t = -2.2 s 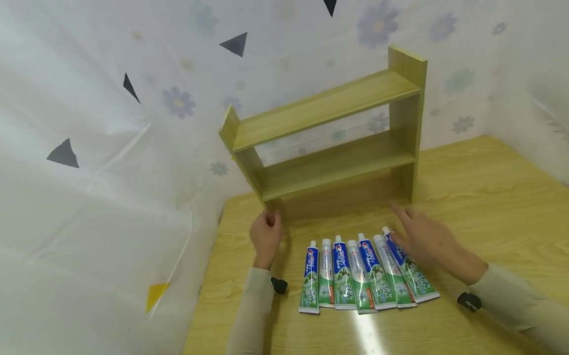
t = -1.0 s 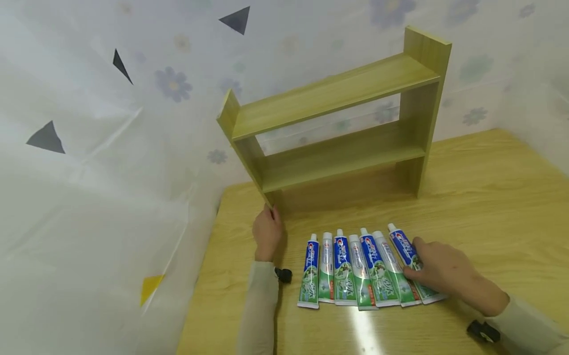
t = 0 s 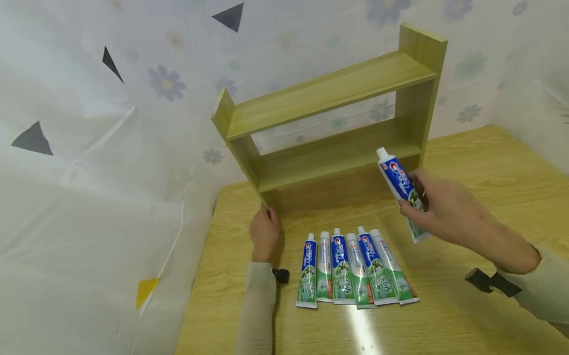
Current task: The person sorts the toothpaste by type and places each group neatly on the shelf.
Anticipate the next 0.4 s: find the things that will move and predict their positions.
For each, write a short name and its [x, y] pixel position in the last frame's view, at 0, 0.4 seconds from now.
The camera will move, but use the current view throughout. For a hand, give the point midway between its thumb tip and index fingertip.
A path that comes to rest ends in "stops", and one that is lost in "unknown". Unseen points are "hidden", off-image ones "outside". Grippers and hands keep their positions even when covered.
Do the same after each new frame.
blue and green Crest toothpaste tube: [405, 195] [396, 141]
right hand: [404, 194] [400, 140]

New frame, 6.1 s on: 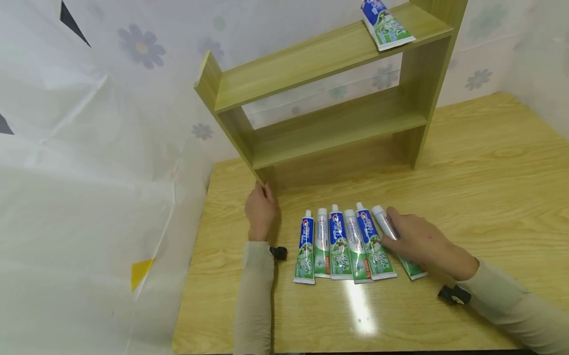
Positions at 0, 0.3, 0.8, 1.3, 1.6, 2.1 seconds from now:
silver and green toothpaste tube: [398, 244] [399, 227] [397, 186] [391, 134] [389, 117] [384, 111]
right hand: [387, 233] [390, 218] [389, 176] [386, 121] [385, 104] [384, 100]

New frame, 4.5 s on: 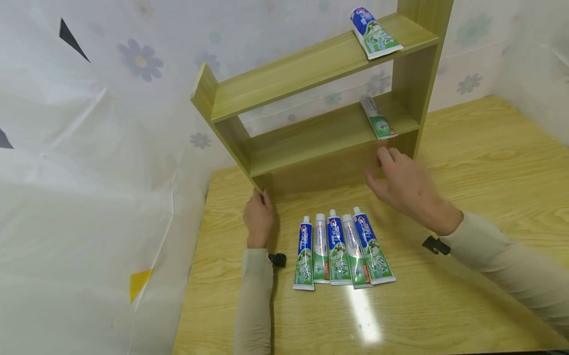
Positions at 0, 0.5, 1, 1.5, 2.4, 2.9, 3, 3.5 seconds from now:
blue and green Crest toothpaste tube: [373, 247] [373, 247] [373, 246] [374, 247] [371, 244] [367, 226] [366, 216] [355, 177]
right hand: [376, 171] [366, 204] [361, 222] [359, 225] [358, 225] [355, 209] [354, 201] [347, 161]

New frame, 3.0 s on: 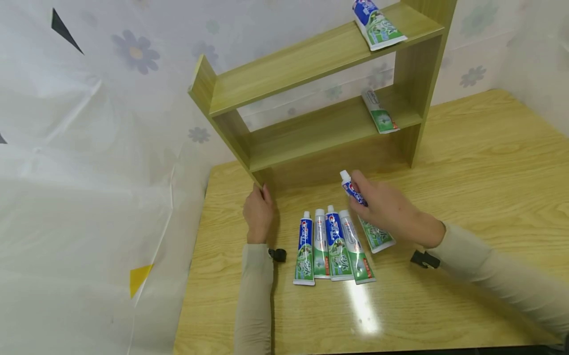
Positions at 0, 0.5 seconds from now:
blue and green Crest toothpaste tube: [367, 212] [357, 173]
right hand: [355, 197] [349, 156]

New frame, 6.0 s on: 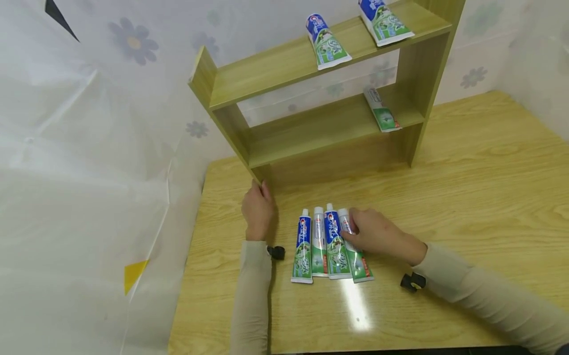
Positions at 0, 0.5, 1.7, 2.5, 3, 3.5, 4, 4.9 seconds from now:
silver and green toothpaste tube: [355, 246] [358, 248] [362, 208] [353, 147] [344, 122] stops
right hand: [350, 234] [353, 241] [356, 205] [351, 145] [341, 122] [339, 118] [339, 116] [332, 147]

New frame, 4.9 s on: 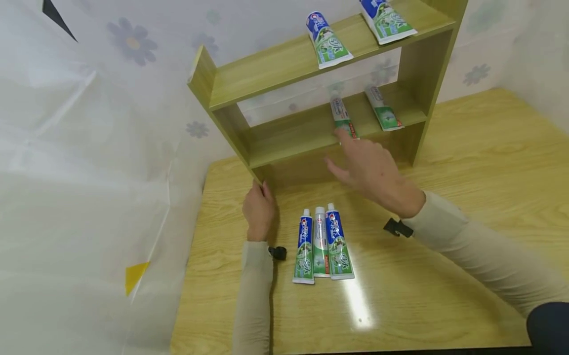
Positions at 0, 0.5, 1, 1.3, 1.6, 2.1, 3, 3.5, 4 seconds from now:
blue and green Crest toothpaste tube: [338, 243] [338, 243] [338, 243] [341, 244] [341, 244] [344, 246] [330, 186] [305, 144] [279, 93]
right hand: [333, 147] [328, 201] [334, 219] [333, 222] [332, 222] [333, 221] [319, 161] [289, 114] [264, 59]

